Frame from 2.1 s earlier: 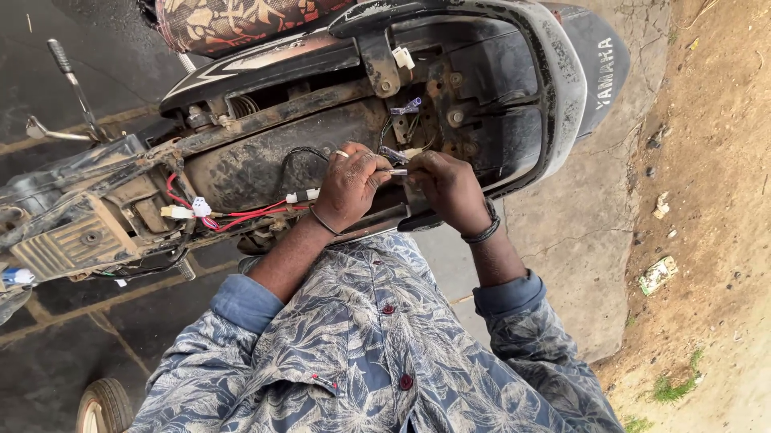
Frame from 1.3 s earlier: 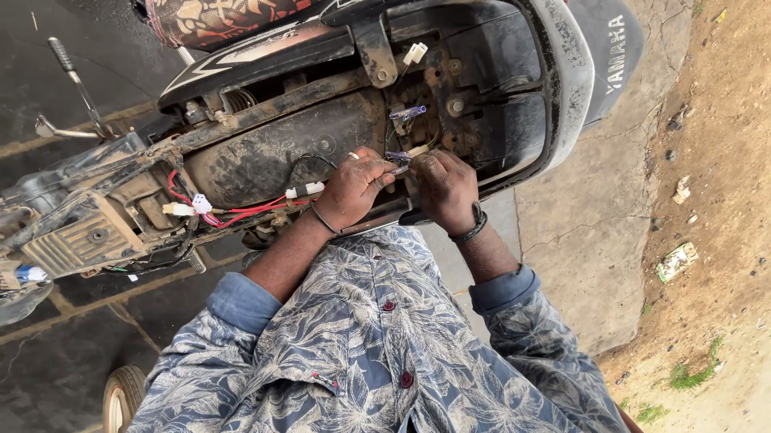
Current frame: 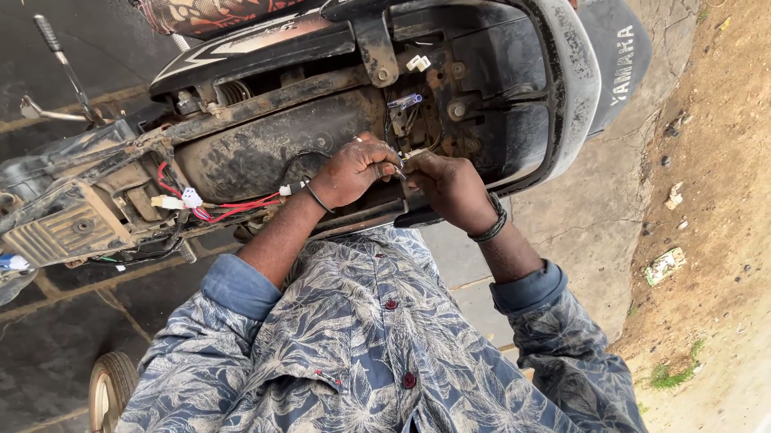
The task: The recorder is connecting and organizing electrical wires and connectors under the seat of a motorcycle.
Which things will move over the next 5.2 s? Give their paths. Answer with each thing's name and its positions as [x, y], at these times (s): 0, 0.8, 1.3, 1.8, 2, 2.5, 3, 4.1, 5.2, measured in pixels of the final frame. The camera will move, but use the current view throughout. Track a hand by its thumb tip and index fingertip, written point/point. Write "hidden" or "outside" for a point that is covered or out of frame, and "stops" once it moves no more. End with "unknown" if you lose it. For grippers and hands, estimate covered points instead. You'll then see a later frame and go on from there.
black wiring harness with purple and white connectors: [395, 142] [392, 141] [394, 136] [393, 140] [389, 142] [401, 165] [382, 175] [386, 204] [361, 157]
left hand: [395, 172]/[395, 168] [395, 166]/[397, 164] [393, 164]/[394, 159] [379, 113]/[373, 103] [383, 119]/[382, 109] [388, 145]/[376, 132] [359, 151]/[363, 152] [364, 178]/[370, 171] [342, 153]/[345, 132]
right hand: [411, 179]/[408, 172] [402, 174]/[401, 167] [403, 169]/[402, 164] [405, 179]/[406, 173] [403, 182]/[403, 175] [414, 200]/[414, 192] [462, 259]/[456, 243] [452, 240]/[447, 229] [416, 136]/[406, 128]

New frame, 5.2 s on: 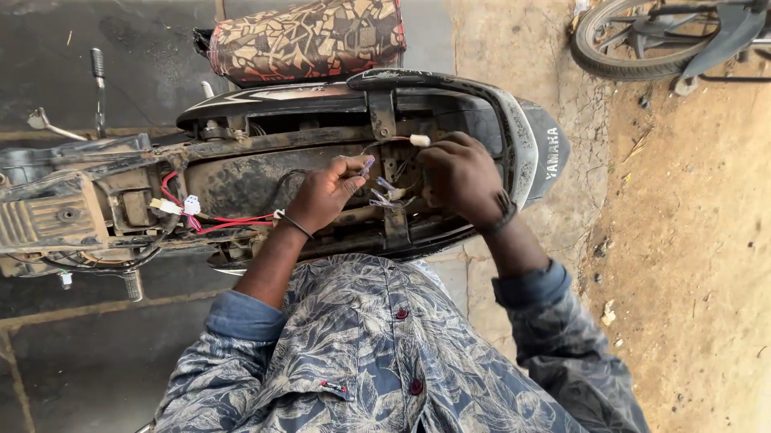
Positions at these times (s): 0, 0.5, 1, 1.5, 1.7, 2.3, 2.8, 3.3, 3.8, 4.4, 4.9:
black wiring harness with purple and white connectors: [378, 184] [368, 190] [367, 172] [370, 148] [370, 148] [367, 158] [361, 170] [365, 169] [369, 169] [374, 169] [377, 169]
left hand: [361, 179]/[366, 163] [348, 165]/[356, 168] [353, 154]/[356, 147] [385, 159]/[381, 146] [381, 152]/[378, 158] [356, 152]/[367, 142] [363, 149]/[359, 149] [366, 148]/[364, 150] [370, 149]/[367, 150] [371, 152]/[374, 154] [366, 156]/[374, 149]
right hand: [431, 172]/[424, 164] [409, 158]/[408, 155] [404, 132]/[404, 126] [408, 142]/[397, 124] [394, 149]/[393, 140] [405, 134]/[403, 130] [395, 147]/[393, 142] [393, 145]/[393, 144] [393, 146]/[390, 141] [397, 150]/[391, 146] [394, 153]/[392, 149]

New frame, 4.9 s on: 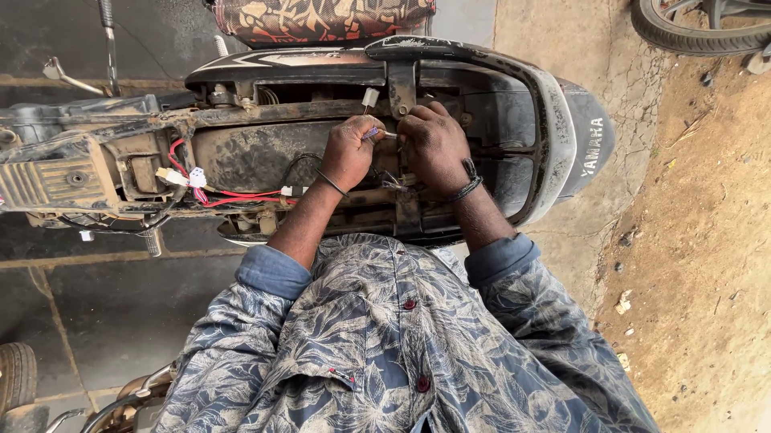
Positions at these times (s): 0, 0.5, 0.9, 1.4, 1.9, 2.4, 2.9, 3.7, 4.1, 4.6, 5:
black wiring harness with purple and white connectors: [384, 152] [385, 150] [385, 148] [386, 149] [386, 150] [376, 159] [374, 159] [390, 166] [398, 157] [391, 146] [384, 147]
left hand: [374, 135]/[383, 128] [373, 134]/[385, 129] [379, 129]/[385, 127] [379, 130]/[386, 130] [378, 132]/[385, 131] [380, 138]/[387, 140] [375, 133]/[383, 144] [391, 152]/[400, 145] [396, 148]/[401, 137] [383, 140]/[393, 124] [376, 138]/[384, 115]

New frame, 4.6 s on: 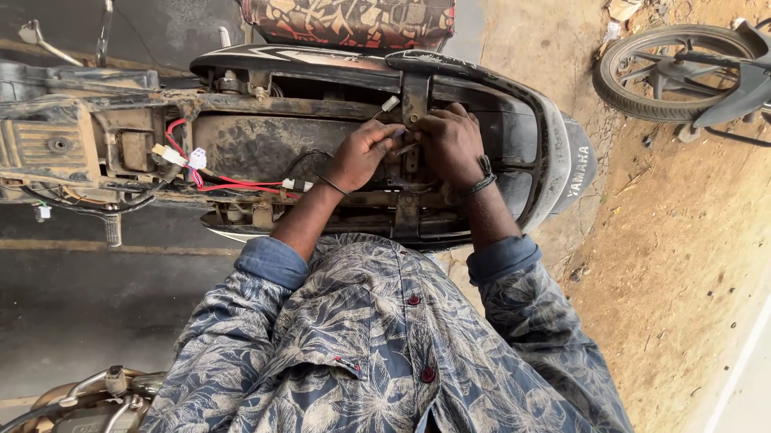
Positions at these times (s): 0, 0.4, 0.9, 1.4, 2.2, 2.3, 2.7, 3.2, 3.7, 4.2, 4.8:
black wiring harness with purple and white connectors: [400, 149] [394, 149] [392, 155] [391, 155] [393, 157] [393, 156] [394, 160] [398, 160] [392, 161] [400, 162] [399, 166]
left hand: [392, 143]/[403, 129] [385, 140]/[397, 119] [383, 138]/[386, 136] [388, 142]/[393, 137] [392, 144]/[395, 141] [393, 144]/[395, 141] [391, 145]/[395, 142] [396, 146]/[398, 141] [394, 149]/[392, 144] [394, 152]/[395, 148] [393, 157]/[393, 151]
right hand: [416, 132]/[417, 127] [415, 138]/[416, 135] [412, 146]/[415, 145] [408, 146]/[413, 145] [411, 143]/[414, 143] [412, 144]/[414, 143] [413, 150]/[410, 142] [417, 146]/[417, 143] [417, 143]/[417, 147] [421, 145]/[421, 147] [416, 145]/[415, 143]

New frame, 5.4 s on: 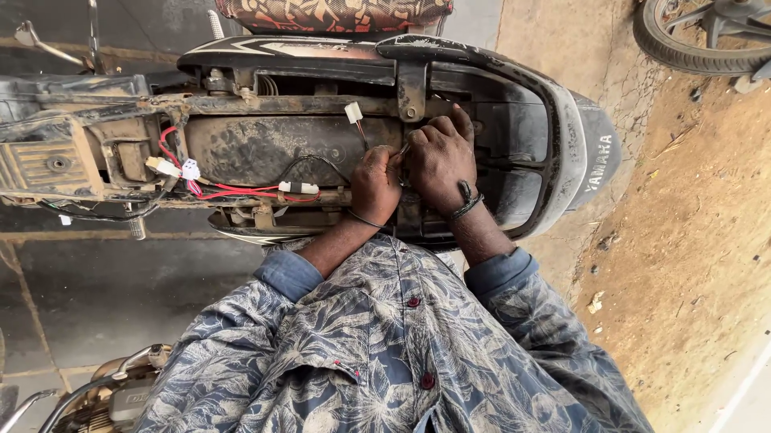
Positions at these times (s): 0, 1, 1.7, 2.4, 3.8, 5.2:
black wiring harness with purple and white connectors: [399, 164] [404, 165] [402, 163] [400, 159] [411, 166] [421, 159]
left hand: [397, 157]/[395, 153] [399, 153]/[397, 147] [400, 149]/[399, 146] [399, 137]/[400, 134] [412, 152]/[412, 152] [415, 147]/[416, 151]
right hand: [411, 149]/[416, 146] [422, 149]/[420, 134] [426, 143]/[423, 139] [425, 134]/[424, 142] [428, 145]/[425, 126] [430, 141]/[430, 130]

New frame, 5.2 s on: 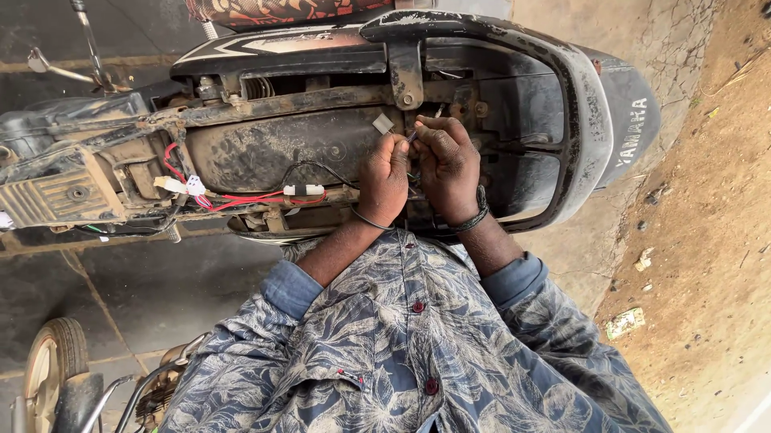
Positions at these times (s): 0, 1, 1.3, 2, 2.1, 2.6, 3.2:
black wiring harness with purple and white connectors: [412, 156] [408, 155] [393, 175] [377, 167] [360, 152] [358, 176] [364, 149]
left hand: [407, 142]/[410, 144] [401, 141]/[402, 142] [379, 171]/[367, 152] [349, 149]/[340, 136] [316, 147]/[310, 129] [309, 166]/[300, 158] [298, 153]/[272, 152]
right hand: [417, 139]/[415, 127] [414, 144]/[415, 136] [415, 147]/[419, 142] [411, 188]/[401, 177] [402, 205]/[390, 187] [384, 218]/[380, 203] [518, 155]/[518, 135]

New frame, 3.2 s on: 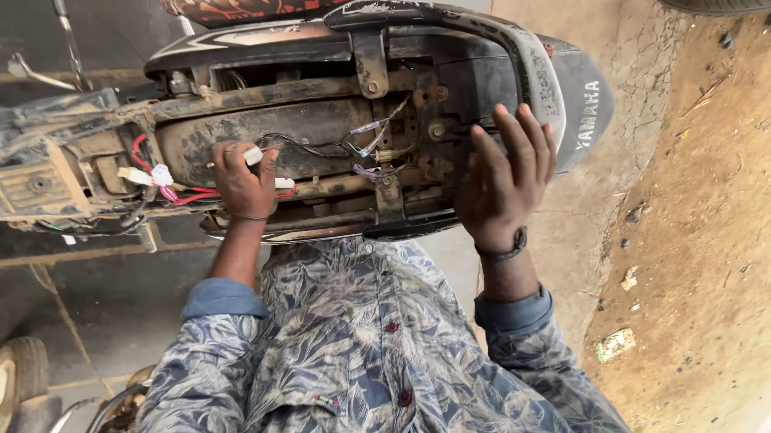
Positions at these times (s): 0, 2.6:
black wiring harness with purple and white connectors: [337, 148] [416, 210]
left hand: [268, 150]/[240, 148] [255, 197]/[256, 181]

